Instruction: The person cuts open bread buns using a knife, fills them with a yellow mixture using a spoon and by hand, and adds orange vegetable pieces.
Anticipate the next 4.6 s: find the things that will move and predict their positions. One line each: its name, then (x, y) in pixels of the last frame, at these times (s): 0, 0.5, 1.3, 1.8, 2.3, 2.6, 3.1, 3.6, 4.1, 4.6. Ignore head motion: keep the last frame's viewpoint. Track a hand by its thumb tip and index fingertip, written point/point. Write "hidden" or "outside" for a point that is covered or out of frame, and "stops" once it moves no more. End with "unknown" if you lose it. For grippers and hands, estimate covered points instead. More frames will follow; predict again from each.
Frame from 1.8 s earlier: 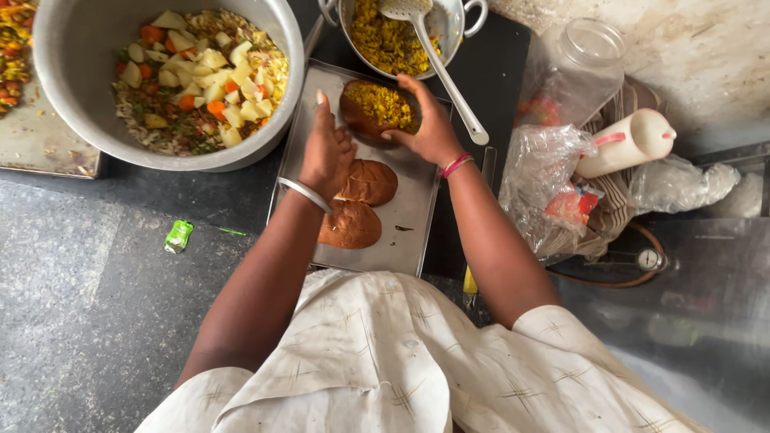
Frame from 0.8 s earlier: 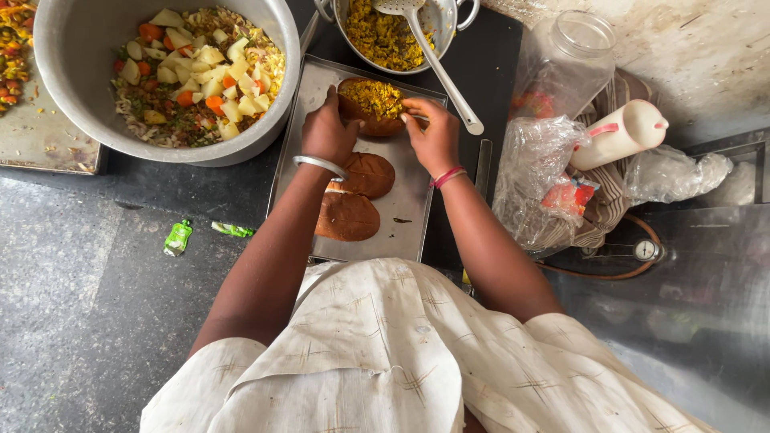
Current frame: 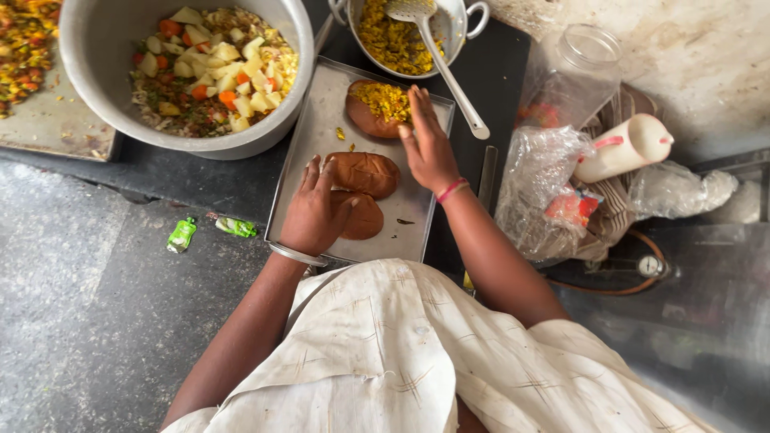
oval brown bread bun: (361, 173) (357, 177) (373, 169) (386, 168) (382, 175) (371, 175) (353, 161) (350, 160) (331, 174) (342, 165)
long metal slotted spoon: (444, 70) (444, 70) (444, 70) (444, 70) (444, 70) (444, 70) (444, 70) (416, 50) (465, 13) (429, 62)
left hand: (352, 203)/(329, 158) (345, 214)/(333, 175) (368, 179)/(362, 160) (372, 145)/(379, 145) (354, 151)/(376, 140) (344, 150)/(368, 145) (314, 137)/(352, 137) (311, 133)/(354, 135) (290, 149)/(327, 145) (301, 140)/(338, 139)
right hand: (401, 127)/(413, 89) (400, 170)/(397, 151) (378, 211)/(401, 174) (403, 202)/(411, 165) (406, 196)/(407, 164) (394, 193)/(396, 164) (453, 149)/(458, 145) (417, 93)/(420, 66) (482, 26)/(473, 23) (464, 67)/(455, 66)

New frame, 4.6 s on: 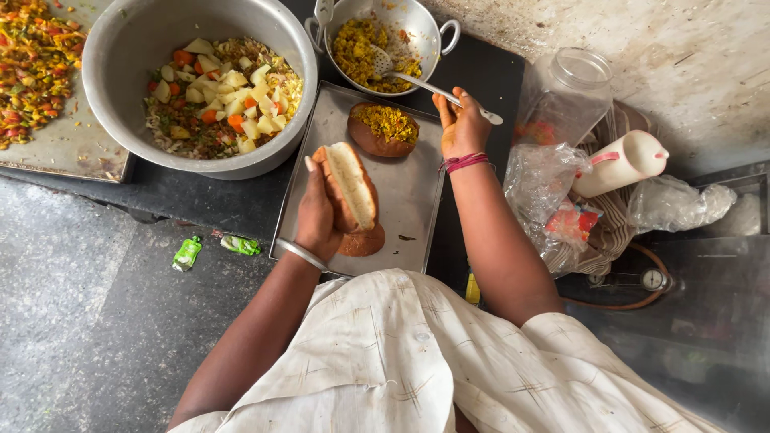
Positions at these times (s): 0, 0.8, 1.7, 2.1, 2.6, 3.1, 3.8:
oval brown bread bun: (346, 186) (389, 37) (389, 8) (382, 11) (380, 9) outside outside
long metal slotted spoon: (431, 88) (514, 16) (523, 2) (480, 32) (447, 78) (468, 40) (451, 75)
left hand: (307, 164)/(343, 163) (352, 8)/(377, 12) outside outside outside outside outside
right hand: (464, 93)/(456, 92) (574, 55)/(564, 49) (576, 28)/(565, 23) (493, 46)/(486, 44) (486, 81)/(477, 81) (486, 54)/(482, 48) (484, 88)/(478, 86)

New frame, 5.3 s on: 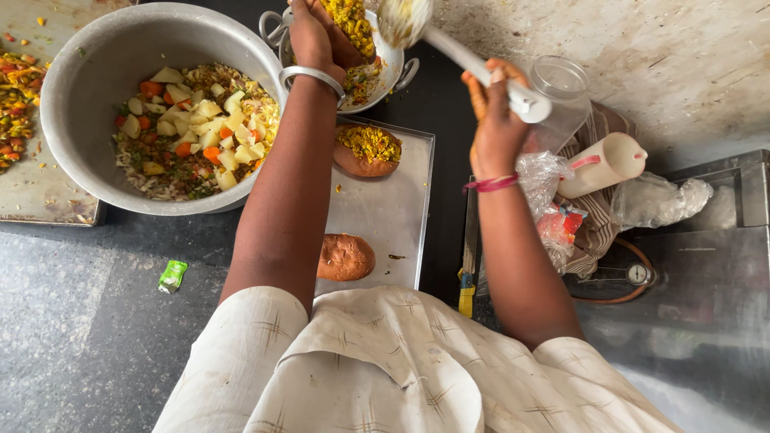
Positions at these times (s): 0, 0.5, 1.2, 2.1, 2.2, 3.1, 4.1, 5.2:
oval brown bread bun: (345, 30) (330, 35) (333, 44) (397, 50) (396, 48) (393, 22) (384, 135) (333, 248)
long metal slotted spoon: (457, 53) (425, 68) (461, 81) (448, 148) stops
left hand: outside/(323, 21) outside/(306, 19) (275, 9)/(317, 23) (369, 16)/(376, 38) (359, 25)/(369, 48) (375, 5)/(408, 9) (340, 118)/(368, 106) (308, 228)/(307, 238)
right hand: (500, 73)/(493, 67) (437, 72)/(449, 63) (485, 88)/(483, 94) (423, 17)/(406, 14) outside (389, 39)/outside (379, 170)/(409, 122) (366, 253)/(369, 212)

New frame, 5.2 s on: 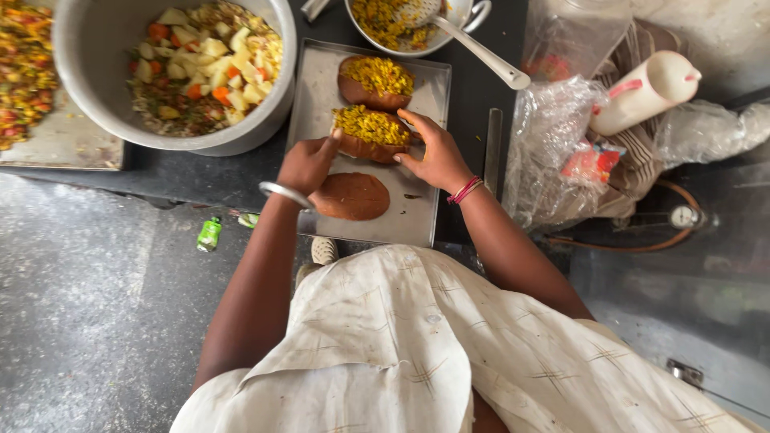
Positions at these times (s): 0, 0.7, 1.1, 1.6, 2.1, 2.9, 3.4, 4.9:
oval brown bread bun: (372, 133) (389, 141) stops
oval brown bread bun: (349, 196) (375, 202) (379, 181) (417, 186) (422, 192) (425, 192) (432, 191) (398, 197)
small lump of yellow filling: hidden hidden (441, 178) (433, 188) (436, 187) hidden hidden (403, 190)
left hand: (338, 134)/(337, 150) (369, 228)/(370, 181) (399, 201)/(369, 162) (417, 175)/(410, 162) (414, 181)/(422, 165) (408, 176)/(420, 166) (429, 175)/(429, 171) (362, 160)/(409, 153)
right hand: (400, 158)/(402, 112) (444, 160)/(440, 154) (454, 183)/(449, 169) (448, 192)/(443, 184) (445, 199)/(445, 186) (451, 199)/(468, 171) (455, 204)/(467, 175) (431, 202)/(425, 169)

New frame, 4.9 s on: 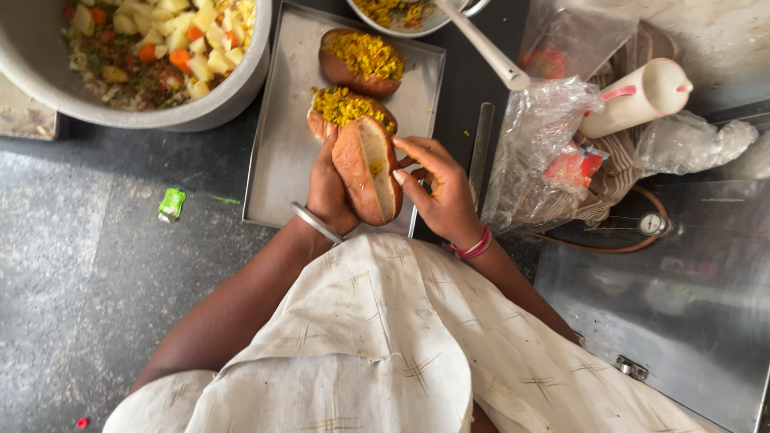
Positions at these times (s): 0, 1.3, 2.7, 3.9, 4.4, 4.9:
oval brown bread bun: (367, 171) (323, 144) outside outside outside outside
long metal slotted spoon: (470, 30) outside outside outside outside outside
small lump of yellow filling: (375, 167) (328, 140) hidden hidden hidden outside
left hand: (330, 128)/(380, 126) (269, 108)/(325, 103) outside outside outside outside
right hand: (397, 176)/(394, 141) (443, 45)/(435, 39) outside outside (491, 23)/(481, 19) outside

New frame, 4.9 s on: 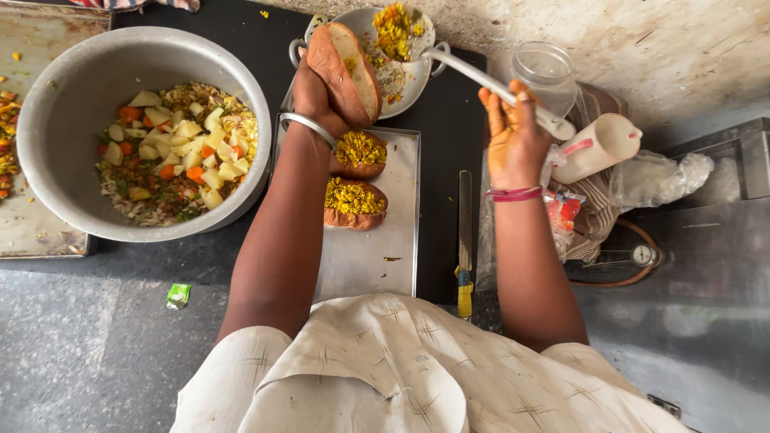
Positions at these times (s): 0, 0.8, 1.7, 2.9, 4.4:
oval brown bread bun: (344, 75) (368, 49) (345, 40) (323, 27) (346, 34)
long metal slotted spoon: (476, 76) (473, 50) (441, 67) (414, 103) (465, 42)
left hand: (304, 51)/(346, 42) (325, 26)/(366, 26) outside/(322, 16) outside (291, 10)/(323, 15)
right hand: (523, 93)/(515, 86) (503, 73)/(493, 54) (461, 81)/(455, 73) (451, 106)/(440, 106) (492, 77)/(482, 61)

